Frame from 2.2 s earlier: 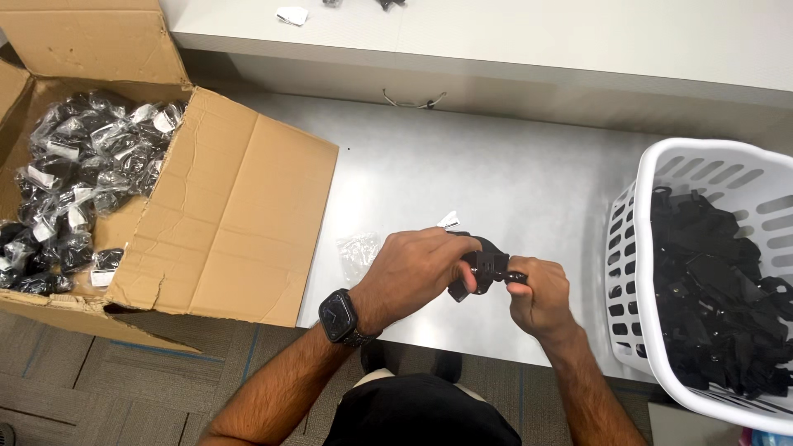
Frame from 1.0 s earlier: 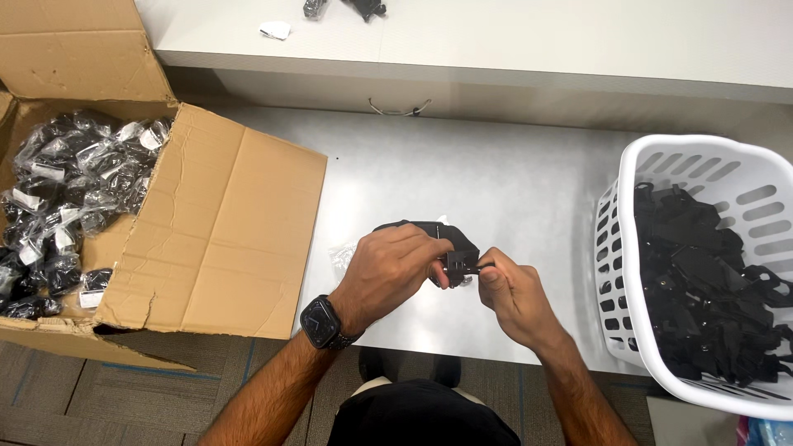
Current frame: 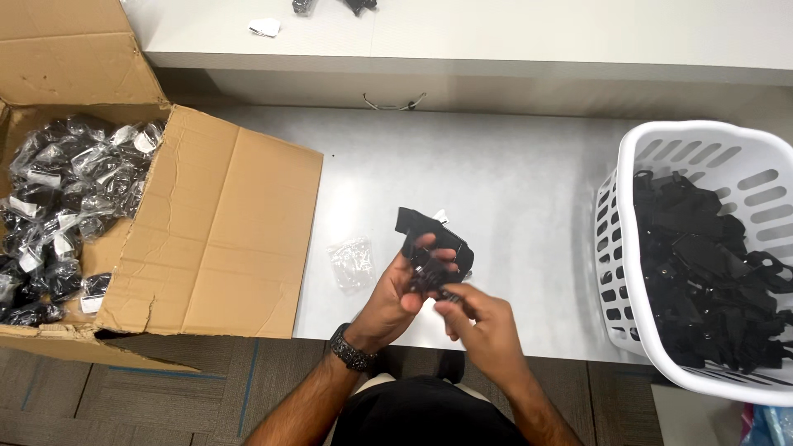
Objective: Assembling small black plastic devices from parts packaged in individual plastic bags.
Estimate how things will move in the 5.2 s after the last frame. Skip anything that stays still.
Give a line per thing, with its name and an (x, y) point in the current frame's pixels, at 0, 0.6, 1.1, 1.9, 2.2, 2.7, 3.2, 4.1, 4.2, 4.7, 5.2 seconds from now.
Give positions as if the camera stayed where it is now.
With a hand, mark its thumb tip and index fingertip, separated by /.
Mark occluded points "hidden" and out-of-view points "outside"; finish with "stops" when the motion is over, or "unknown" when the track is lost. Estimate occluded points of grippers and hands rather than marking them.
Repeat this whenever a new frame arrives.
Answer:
black strap mount with thumbscrew: (432, 254) (420, 263) (427, 265) (423, 237) (415, 239) (413, 254) (412, 264) (406, 285) stops
black phone clamp: hidden (460, 262) (460, 262) (462, 259) (459, 265) (491, 269) (529, 274) (429, 261) (426, 262) (425, 262) (420, 276)
clear plastic clamp bag: hidden (461, 262) (461, 262) (464, 260) (459, 265) (491, 269) (529, 274) (426, 259) (423, 259) (425, 262) (422, 274)
left hand: (410, 305)/(434, 239) (412, 301)/(437, 243) (432, 283)/(435, 266) (395, 263)/(412, 263) (404, 270)/(409, 267) (420, 272)/(413, 261) (417, 277)/(402, 260) (410, 261)/(409, 227) (404, 264)/(403, 235) (406, 274)/(400, 235) (411, 279)/(408, 255)
right hand: (438, 304)/(432, 295) (423, 318)/(429, 298) (465, 279)/(446, 310) (468, 269)/(477, 262) (460, 280)/(468, 275) (485, 288)/(491, 282) (513, 300)/(522, 285) (442, 287)/(441, 254) (442, 286)/(441, 250) (456, 277)/(464, 241) (457, 275)/(460, 254)

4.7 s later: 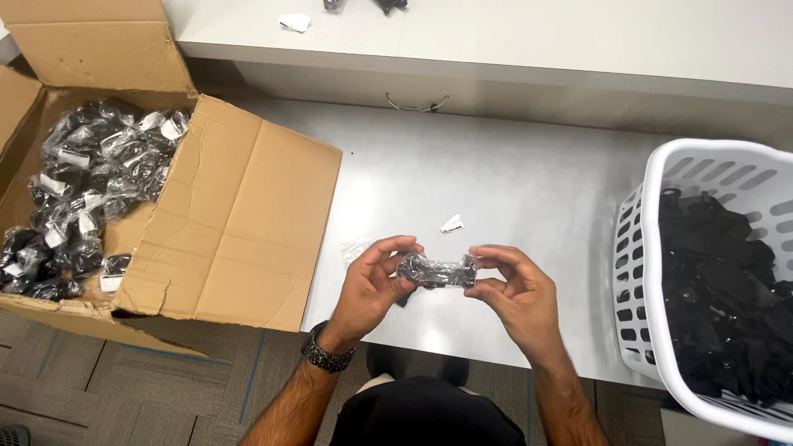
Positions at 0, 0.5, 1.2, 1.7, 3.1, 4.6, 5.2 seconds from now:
black phone clamp: (436, 270) (430, 284) (442, 269) (450, 287) (444, 302) (456, 304) (446, 306)
clear plastic clamp bag: (436, 270) (432, 283) (442, 267) (452, 284) (447, 301) (457, 296) (448, 296)
left hand: (416, 281)/(413, 241) (421, 287)/(420, 262) (423, 285)/(418, 253) (422, 294)/(424, 267) (434, 307)/(445, 321) (450, 289)/(452, 273) (442, 281)/(442, 280)
right hand: (467, 288)/(477, 252) (467, 286)/(472, 264) (485, 263)/(483, 258) (491, 272)/(493, 270) (471, 279)/(461, 269) (473, 276)/(464, 272) (463, 282)/(458, 275)

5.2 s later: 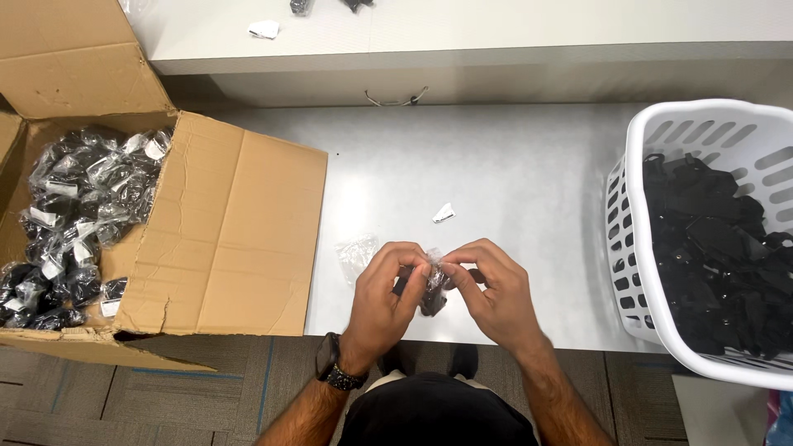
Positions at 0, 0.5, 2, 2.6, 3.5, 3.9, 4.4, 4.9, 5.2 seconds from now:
black phone clamp: (432, 290) (431, 296) (444, 237) (420, 250) (431, 252) (446, 263) (447, 256) (447, 256) (496, 226)
clear plastic clamp bag: (434, 280) (432, 286) (447, 237) (425, 251) (436, 259) (445, 271) (442, 265) (436, 263) (354, 236)
left hand: (425, 266)/(427, 265) (431, 275)/(433, 266) (380, 237)/(397, 217) (405, 260)/(413, 246) (407, 264)/(401, 250) (415, 274)/(405, 269) (405, 252)/(405, 262) (405, 254)/(400, 266) (339, 235)/(356, 250)
right hand: (447, 265)/(442, 258) (441, 274)/(437, 266) (511, 238)/(489, 249) (466, 262)/(453, 270) (460, 276)/(466, 236) (453, 281)/(460, 249) (460, 272)/(467, 243) (461, 270)/(466, 246) (517, 236)/(511, 218)

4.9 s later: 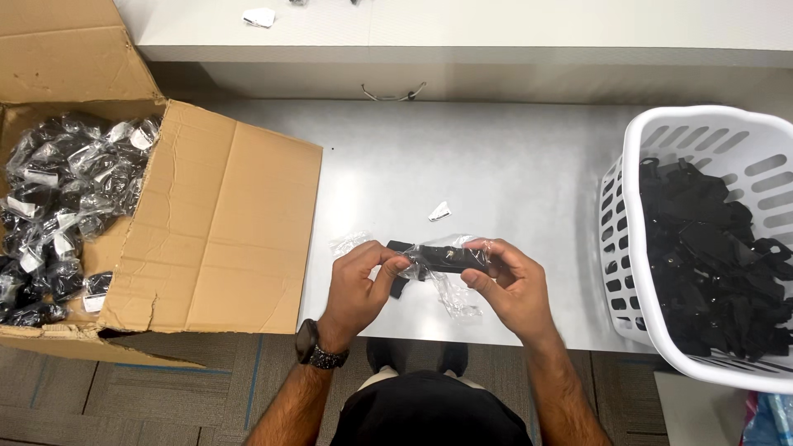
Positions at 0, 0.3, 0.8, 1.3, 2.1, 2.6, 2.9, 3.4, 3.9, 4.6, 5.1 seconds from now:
black strap mount with thumbscrew: (403, 271) (403, 271) (403, 271) (406, 249) (448, 249) (444, 245) (422, 237) (431, 252) (433, 258) (434, 251) (442, 280)
black phone clamp: (450, 258) (499, 227) (509, 245) (520, 256) (552, 264) (501, 252) (488, 270) (492, 280) (493, 281) (502, 269) (501, 276)
clear plastic clamp bag: (447, 269) (361, 231) (347, 241) (367, 251) stops
left hand: (407, 255)/(402, 266) (340, 233)/(357, 249) (365, 261)/(359, 260) (410, 273)/(400, 269) (435, 260)/(436, 260) (437, 248)/(447, 238) (426, 252)/(432, 242) (446, 278)/(431, 304) (447, 283)/(429, 303) (447, 264)/(463, 269) (454, 281)/(452, 256)
right hand: (464, 272)/(468, 248) (520, 238)/(514, 220) (520, 246)/(522, 231) (531, 261)/(536, 246) (578, 264)/(572, 249) (515, 242)/(513, 217) (436, 291)/(478, 244) (455, 272)/(486, 259) (458, 275)/(486, 258) (463, 279)/(489, 244) (456, 299)/(492, 244)

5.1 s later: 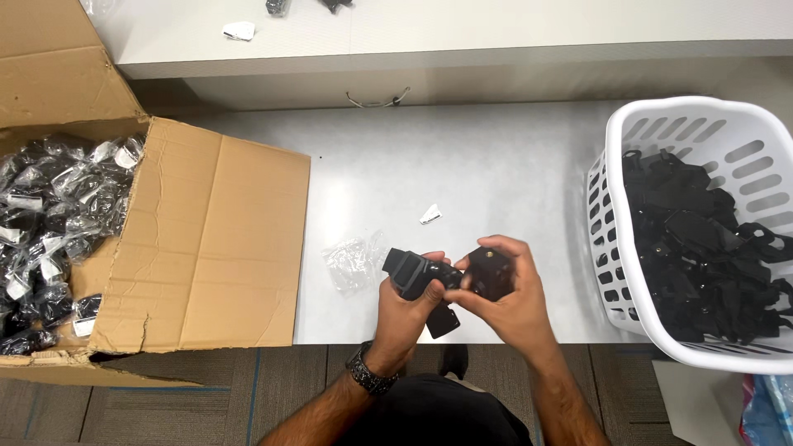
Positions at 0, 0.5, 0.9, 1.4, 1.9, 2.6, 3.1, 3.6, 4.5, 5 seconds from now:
black strap mount with thumbscrew: (420, 279) (413, 276) (414, 277) (405, 272) (400, 268) (402, 270) (400, 271) (396, 269) (400, 270) (404, 261)
black phone clamp: (489, 273) (480, 260) (471, 264) (460, 260) (462, 266) (466, 288) (462, 297) (457, 292) (472, 296) (464, 274)
left hand: (443, 280)/(441, 255) (451, 286)/(445, 263) (455, 287)/(443, 263) (451, 284)/(439, 256) (445, 277)/(435, 259) (445, 287)/(440, 275) (438, 290)/(436, 278) (438, 287)/(432, 276) (440, 283)/(442, 273) (439, 264)/(443, 257)
right hand: (446, 298)/(479, 242) (487, 269)/(479, 223) (474, 277)/(463, 233) (464, 275)/(463, 259) (476, 299)/(455, 254) (462, 313)/(460, 251) (461, 297)/(453, 259) (461, 296)/(463, 262) (462, 270)/(458, 275) (472, 269)/(462, 265)

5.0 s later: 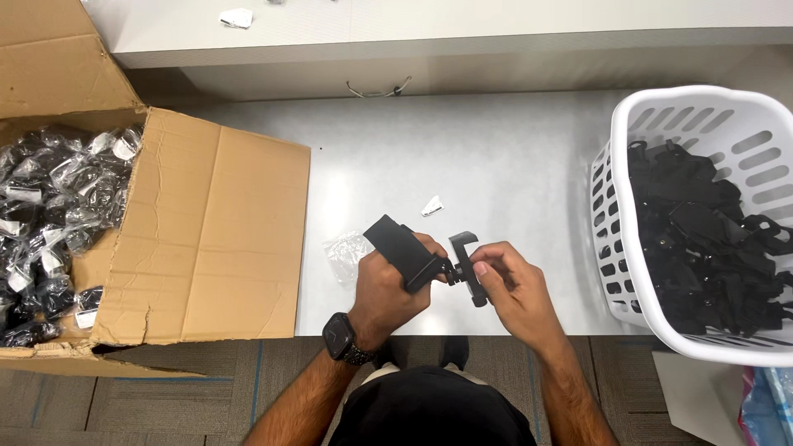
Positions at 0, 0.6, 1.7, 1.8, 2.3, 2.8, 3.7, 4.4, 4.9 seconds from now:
black strap mount with thumbscrew: (408, 256) (415, 237) (425, 256) (420, 254) (397, 240) (392, 237) (399, 248) (394, 250) (403, 257)
black phone clamp: (468, 269) (476, 251) (487, 289) (484, 285) (464, 248) (456, 249) (472, 271) (450, 259) (459, 275)
left hand: (443, 259)/(447, 252) (444, 239)/(453, 233) (450, 265)/(469, 254) (446, 260)/(465, 251) (438, 248)/(436, 241) (434, 244)/(430, 238) (441, 257)/(445, 249) (434, 261)/(433, 243) (444, 278)/(437, 245)
right hand: (476, 264)/(466, 260) (477, 288)/(473, 230) (461, 243)/(453, 235) (465, 240)/(454, 246) (483, 258)/(458, 259) (459, 290)/(460, 278) (466, 319)/(456, 253) (467, 258)/(474, 211) (443, 303)/(441, 266)

